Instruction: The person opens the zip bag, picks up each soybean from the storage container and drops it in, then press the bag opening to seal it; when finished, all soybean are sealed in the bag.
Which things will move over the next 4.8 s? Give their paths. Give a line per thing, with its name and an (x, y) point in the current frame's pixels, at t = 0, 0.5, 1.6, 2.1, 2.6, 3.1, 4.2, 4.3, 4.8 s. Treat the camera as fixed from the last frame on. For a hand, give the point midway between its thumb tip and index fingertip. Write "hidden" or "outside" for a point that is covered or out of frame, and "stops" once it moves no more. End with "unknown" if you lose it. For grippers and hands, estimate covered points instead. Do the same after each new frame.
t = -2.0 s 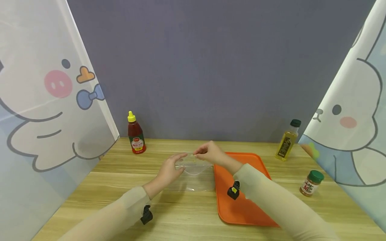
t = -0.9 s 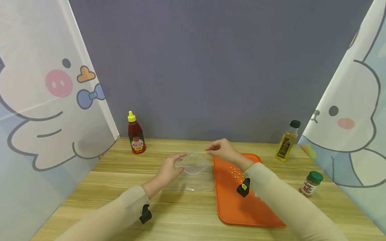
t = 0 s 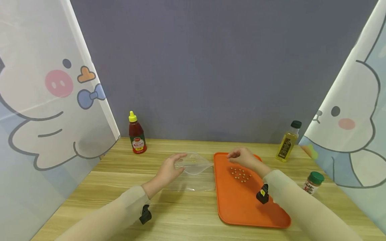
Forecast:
soybean: (250, 175) (250, 175) (251, 176) (251, 172) (240, 159) (225, 153) (199, 156) stops
right hand: (229, 162) (241, 167) (252, 180) (252, 175) (241, 161) (226, 156) (199, 158) stops

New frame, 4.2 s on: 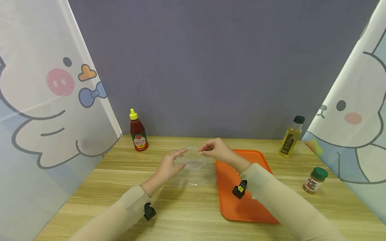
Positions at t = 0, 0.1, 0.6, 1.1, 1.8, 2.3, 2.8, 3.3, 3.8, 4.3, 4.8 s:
soybean: (246, 167) (246, 167) (246, 167) (246, 167) (246, 167) (246, 167) (246, 167) (245, 166) (246, 167) (246, 165) (242, 155)
right hand: (199, 155) (198, 155) (197, 156) (200, 152) (223, 154) (239, 160) (247, 167) (246, 171) (247, 172) (247, 169) (243, 158)

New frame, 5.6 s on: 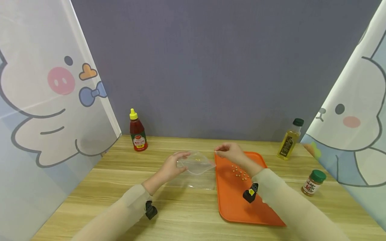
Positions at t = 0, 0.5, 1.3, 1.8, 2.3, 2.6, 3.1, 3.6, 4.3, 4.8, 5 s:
soybean: (215, 151) (201, 152) (200, 151) hidden hidden hidden hidden hidden hidden hidden hidden
soybean: (241, 167) (241, 167) (241, 167) (241, 167) (241, 167) (241, 167) (241, 167) (240, 167) (241, 167) (238, 156) (234, 154)
right hand: (216, 154) (201, 154) (201, 153) (215, 153) (229, 159) (236, 162) (240, 168) (242, 172) (242, 171) (238, 158) (235, 156)

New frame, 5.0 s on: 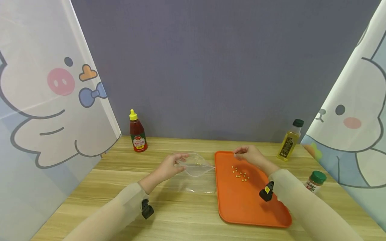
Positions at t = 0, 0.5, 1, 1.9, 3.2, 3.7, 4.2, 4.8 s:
soybean: (234, 155) (220, 154) (203, 153) (199, 155) hidden hidden hidden hidden
right hand: (235, 157) (220, 156) (202, 156) (199, 157) (232, 160) (236, 168) (237, 171) (238, 172)

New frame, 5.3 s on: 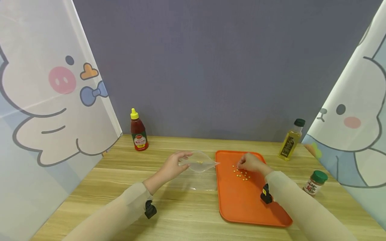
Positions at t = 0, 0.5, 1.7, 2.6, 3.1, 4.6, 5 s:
soybean: (238, 167) (238, 165) (206, 153) (203, 154) hidden hidden hidden
right hand: (239, 171) (239, 167) (205, 156) (204, 157) (218, 156) (234, 170) (234, 170)

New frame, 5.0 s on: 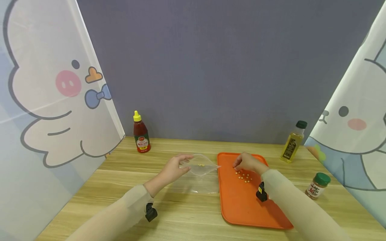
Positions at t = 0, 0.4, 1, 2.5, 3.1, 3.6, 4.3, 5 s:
soybean: (234, 167) (234, 167) (234, 162) (203, 156) hidden hidden hidden hidden
right hand: (236, 172) (235, 172) (234, 165) (202, 160) (207, 159) (221, 159) (237, 162) (247, 170)

